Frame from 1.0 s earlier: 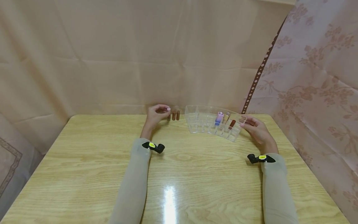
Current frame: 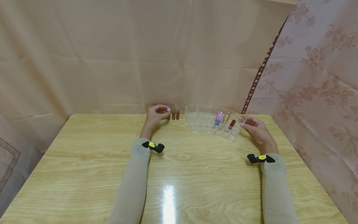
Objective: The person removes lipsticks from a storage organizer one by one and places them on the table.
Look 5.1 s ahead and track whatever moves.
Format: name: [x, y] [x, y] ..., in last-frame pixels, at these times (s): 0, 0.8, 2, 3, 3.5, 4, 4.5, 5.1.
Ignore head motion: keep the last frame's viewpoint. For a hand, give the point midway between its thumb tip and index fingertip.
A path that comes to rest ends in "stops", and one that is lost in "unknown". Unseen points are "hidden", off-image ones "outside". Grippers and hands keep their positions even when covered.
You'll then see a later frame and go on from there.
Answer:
left hand: [170, 111] [171, 110] [171, 111] [170, 109] [168, 105] [175, 93] [201, 93] [216, 101]

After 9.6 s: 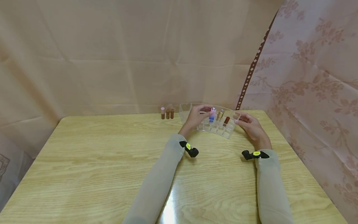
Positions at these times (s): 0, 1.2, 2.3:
pink and blue lipstick: [213, 115] [213, 112] [205, 110]
left hand: [214, 110] [214, 107] [207, 105]

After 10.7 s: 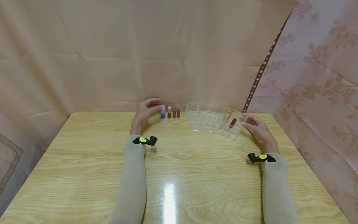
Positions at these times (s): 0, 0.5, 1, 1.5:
left hand: [162, 104] [167, 95] [194, 93] [215, 99]

